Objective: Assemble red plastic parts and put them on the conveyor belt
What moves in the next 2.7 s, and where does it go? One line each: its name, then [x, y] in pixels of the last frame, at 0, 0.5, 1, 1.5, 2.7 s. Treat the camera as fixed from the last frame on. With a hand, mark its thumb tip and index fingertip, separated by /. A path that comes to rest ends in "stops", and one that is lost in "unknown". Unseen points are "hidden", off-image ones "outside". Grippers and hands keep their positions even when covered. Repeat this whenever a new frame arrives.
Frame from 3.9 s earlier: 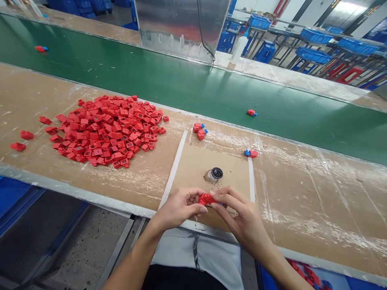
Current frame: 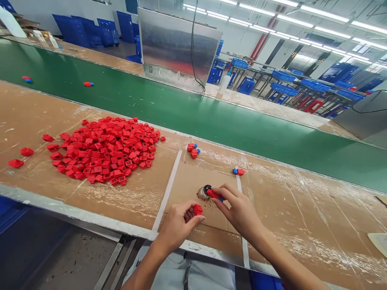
red and blue plastic part: [215, 195] [217, 191] [218, 196] [208, 208] [207, 215]
right hand: [214, 196]/[210, 193] [217, 193]/[214, 188] [218, 200]/[215, 192] [210, 213]/[206, 204] [211, 220]/[205, 213]

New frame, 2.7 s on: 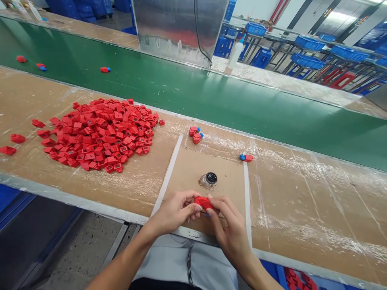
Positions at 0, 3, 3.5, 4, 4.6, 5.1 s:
red plastic block: hidden [163, 166] [179, 176] [189, 182] [191, 189] [192, 193]
red and blue plastic part: [247, 158] [247, 158] [247, 158] [247, 158] [236, 152] [228, 150]
left hand: [204, 206]/[208, 206] [167, 169]/[170, 164] [183, 181]/[184, 176] [192, 187]/[194, 181] [194, 195]/[197, 187] [196, 199]/[196, 198]

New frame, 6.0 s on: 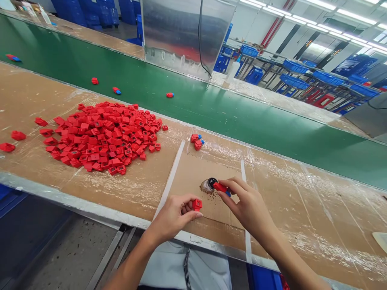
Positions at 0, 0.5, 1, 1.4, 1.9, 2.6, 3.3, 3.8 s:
red plastic block: [197, 205] [198, 205] [198, 205] [198, 207] [198, 209] [197, 211] [202, 209] [200, 213]
red and blue plastic part: [222, 188] [221, 188] [222, 187] [224, 183] [208, 206] [204, 210] [209, 210] [206, 215]
left hand: [202, 214]/[201, 210] [203, 214]/[203, 209] [203, 214]/[203, 209] [201, 217]/[204, 212] [202, 219]/[206, 216] [200, 219]/[204, 221] [204, 214]/[208, 215] [200, 216]/[204, 220]
right hand: [220, 190]/[219, 185] [218, 191]/[216, 185] [220, 189]/[218, 183] [226, 187]/[224, 178] [210, 211]/[208, 203] [210, 215]/[203, 213] [214, 216]/[209, 208] [210, 219]/[206, 221]

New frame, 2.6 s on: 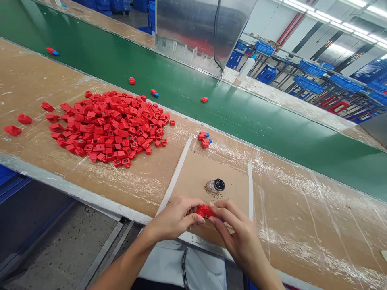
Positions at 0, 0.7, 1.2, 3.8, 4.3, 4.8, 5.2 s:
red plastic block: hidden hidden hidden hidden [197, 178] [208, 202] [207, 204]
red and blue plastic part: [204, 100] [204, 100] [204, 100] [238, 118] [270, 165] [243, 189] [233, 188]
left hand: [204, 220]/[207, 222] [208, 214]/[212, 216] [204, 217]/[207, 220] unknown
right hand: [215, 216]/[208, 214] [218, 217]/[214, 209] [214, 220]/[209, 222] [239, 121]/[234, 117] [270, 164]/[259, 158] [239, 192]/[233, 178] [230, 191]/[226, 183]

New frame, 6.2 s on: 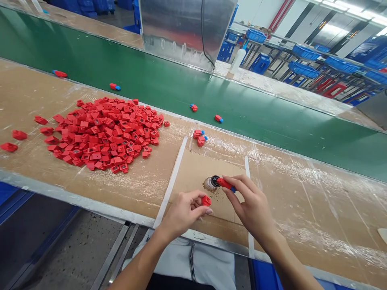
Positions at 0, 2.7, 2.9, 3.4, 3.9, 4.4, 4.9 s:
red plastic block: hidden [144, 155] [146, 158] [174, 177] [204, 200] [201, 202] [201, 201]
red and blue plastic part: [218, 119] [218, 119] [218, 119] [257, 130] [230, 184] [214, 188] [211, 188]
left hand: [212, 210]/[210, 205] [149, 153]/[149, 153] [149, 157]/[149, 157] [178, 178]/[178, 169] [209, 206]/[207, 202] [207, 209]/[203, 205] [206, 209]/[204, 205]

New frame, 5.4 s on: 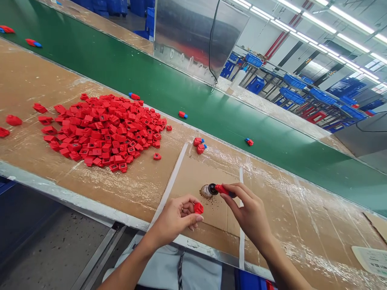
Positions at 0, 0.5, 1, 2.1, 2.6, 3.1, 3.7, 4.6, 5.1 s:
red plastic block: [198, 209] [200, 210] [198, 214] [288, 254] hidden hidden hidden hidden hidden
red and blue plastic part: [222, 189] [212, 209] [205, 214] [308, 266] hidden hidden hidden hidden hidden
red plastic block: [157, 156] [157, 156] [157, 156] [157, 156] [152, 159] [147, 160] [148, 171] [178, 185] [194, 192]
red and blue plastic part: [249, 142] [249, 142] [249, 142] [249, 142] [249, 142] [287, 132] [294, 200] [259, 190] [223, 193]
left hand: [204, 217]/[201, 210] [205, 219]/[204, 211] [202, 221]/[204, 220] [167, 168]/[162, 155] unknown
right hand: [224, 193]/[222, 189] [215, 215]/[212, 207] [210, 219]/[204, 220] [305, 274]/[298, 262] unknown

